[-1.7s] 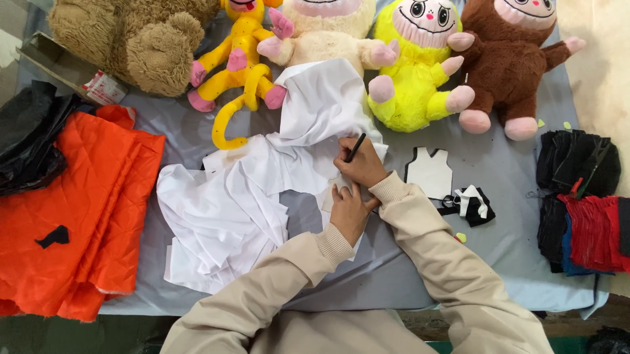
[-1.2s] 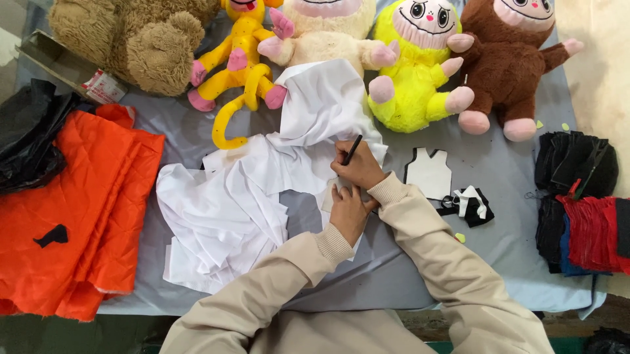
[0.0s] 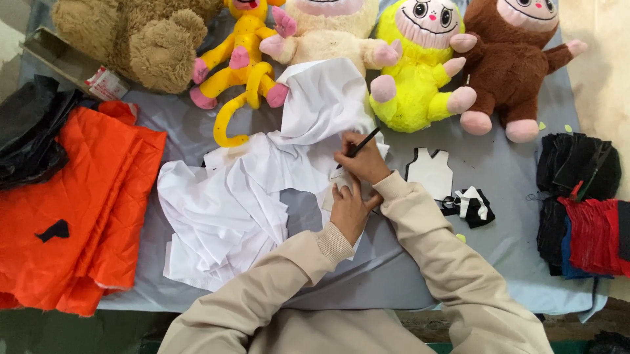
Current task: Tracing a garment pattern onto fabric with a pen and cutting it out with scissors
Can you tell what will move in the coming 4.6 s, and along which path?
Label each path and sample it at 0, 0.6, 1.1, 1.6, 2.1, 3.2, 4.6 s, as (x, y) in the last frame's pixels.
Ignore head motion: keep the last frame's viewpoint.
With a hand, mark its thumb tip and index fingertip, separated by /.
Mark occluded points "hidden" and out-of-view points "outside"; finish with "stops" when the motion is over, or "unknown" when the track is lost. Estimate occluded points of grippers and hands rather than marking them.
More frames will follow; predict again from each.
black pen: (358, 148) (369, 145) (368, 146) (367, 146) (372, 145) (331, 177) (332, 167)
right hand: (333, 153)/(345, 154) (349, 147)/(356, 151) (347, 148)/(354, 152) (348, 148)/(355, 151) (347, 145)/(357, 151) (315, 184)/(328, 185) (318, 172)/(331, 174)

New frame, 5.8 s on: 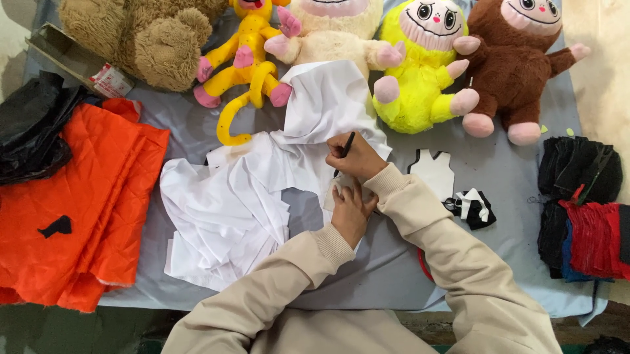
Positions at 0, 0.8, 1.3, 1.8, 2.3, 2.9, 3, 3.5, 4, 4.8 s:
black pen: (345, 152) (329, 175) (327, 178) (329, 175) (329, 176) (326, 179) (326, 179) (364, 159) (422, 187) (356, 226)
left hand: (362, 205)/(370, 197) (362, 202)/(367, 206) (361, 200)/(364, 208) (360, 200)/(363, 211) (361, 203)/(363, 212) (364, 199)/(364, 210) (364, 198)/(365, 210) (363, 206)/(372, 196) (354, 203)/(371, 194) (336, 189)/(353, 188)
right hand: (330, 158)/(341, 159) (314, 183)/(327, 184) (315, 186)/(327, 187) (315, 184)/(327, 184) (316, 184)/(327, 185) (314, 190)/(327, 189) (315, 190)/(327, 190) (338, 152)/(350, 161) (417, 164)/(407, 181) (330, 212)/(338, 214)

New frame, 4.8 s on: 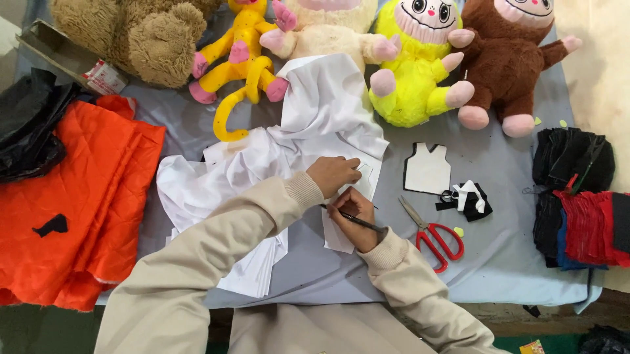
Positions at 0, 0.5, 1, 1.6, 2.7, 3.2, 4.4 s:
black pen: (353, 219) (351, 219) (350, 219) (352, 220) (368, 227) (371, 228) (364, 213)
left hand: (333, 184)/(350, 182) (321, 199)/(344, 185) (321, 199)/(345, 184) (323, 192)/(345, 187) (322, 189)/(344, 187) (321, 192)/(345, 187) (329, 201)/(349, 184)
right hand: (327, 206)/(336, 208) (330, 208)/(337, 209) (329, 207)/(336, 209) (332, 208)/(340, 210) (346, 214)/(353, 215) (348, 214)/(355, 217) (338, 197)/(348, 208)

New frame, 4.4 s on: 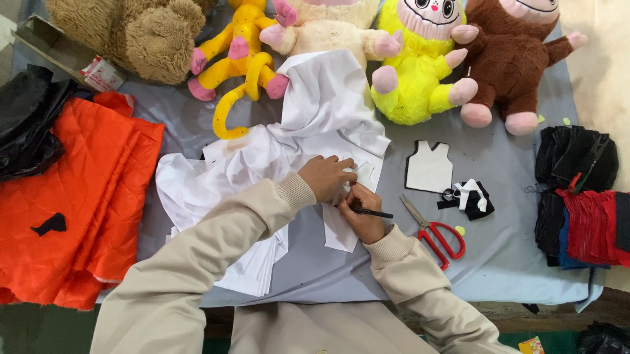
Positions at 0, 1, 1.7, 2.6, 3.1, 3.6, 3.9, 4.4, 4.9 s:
black pen: (365, 211) (379, 220) (373, 216) (392, 222) (390, 222) (396, 224) stops
left hand: (330, 199)/(350, 182) (336, 198)/(348, 186) (337, 200)/(348, 185) (336, 198)/(350, 186) (353, 203)/(357, 182) (355, 205)/(359, 183) (356, 205)/(361, 183) (361, 207)/(362, 183) (362, 208)/(361, 183)
right hand: (340, 195)/(349, 206) (353, 199)/(363, 214) (346, 200)/(357, 210) (364, 203)/(375, 217) (361, 202)/(373, 216) (368, 204)/(379, 218) stops

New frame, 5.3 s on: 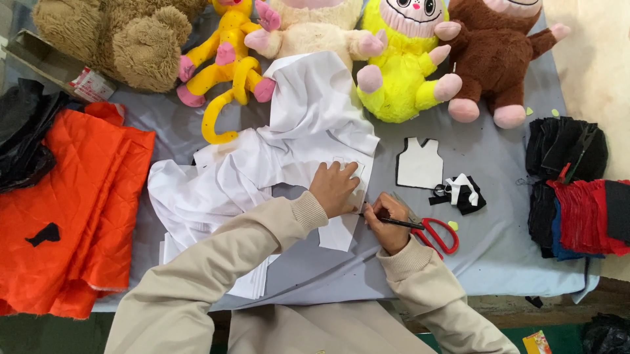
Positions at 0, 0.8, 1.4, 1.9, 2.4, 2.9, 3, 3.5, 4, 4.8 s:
black pen: (393, 221) (395, 223) (398, 216) (373, 184) (375, 184) (411, 179) (396, 167) stops
pale gray vest-shaped pattern template: (353, 193) (353, 193) (353, 193) (344, 186) (340, 189) (264, 208) stops
red-handled scissors: (422, 223) (422, 223) (422, 223) (422, 223) (422, 223) (422, 223) (422, 223) (406, 221) (420, 219) (403, 205)
left hand: (354, 208)/(352, 182) (354, 207)/(353, 182) (353, 210)/(350, 184) (347, 217)/(338, 172) (328, 202)/(323, 164) (250, 212)/(243, 181) (254, 195)/(244, 182) (346, 248)/(338, 222) (331, 257)/(329, 246) (360, 206)/(355, 204)
right hand: (365, 203)/(375, 216) (366, 203)/(376, 217) (370, 204)/(377, 216) (377, 225)/(389, 207) (387, 220)/(392, 206) (429, 216)/(436, 207) (428, 231)/(440, 228) (416, 247)/(421, 225) (411, 235)/(414, 229) (398, 217)/(406, 230)

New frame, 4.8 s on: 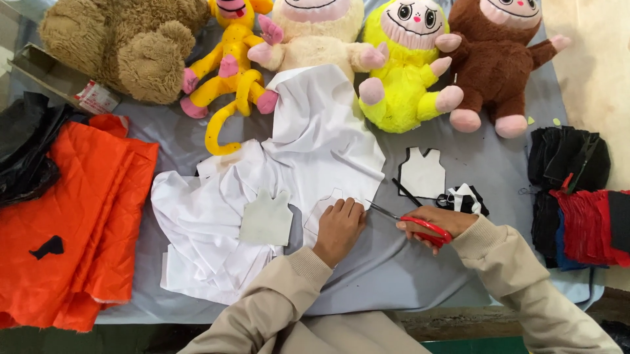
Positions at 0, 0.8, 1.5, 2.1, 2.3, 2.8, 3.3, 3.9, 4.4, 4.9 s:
red-handled scissors: (408, 221) (399, 217) (392, 213) (389, 211) (387, 210) (382, 207) (370, 199) (368, 196) (372, 197) (364, 195)
right hand: (401, 228)/(409, 241) (394, 226)/(409, 237) (385, 220)/(400, 232) (384, 219)/(398, 230) (379, 214)/(395, 227) (378, 212)/(396, 222) (368, 207)/(390, 217) (367, 204)/(390, 214) (373, 206)/(395, 214) (365, 204)/(386, 207)

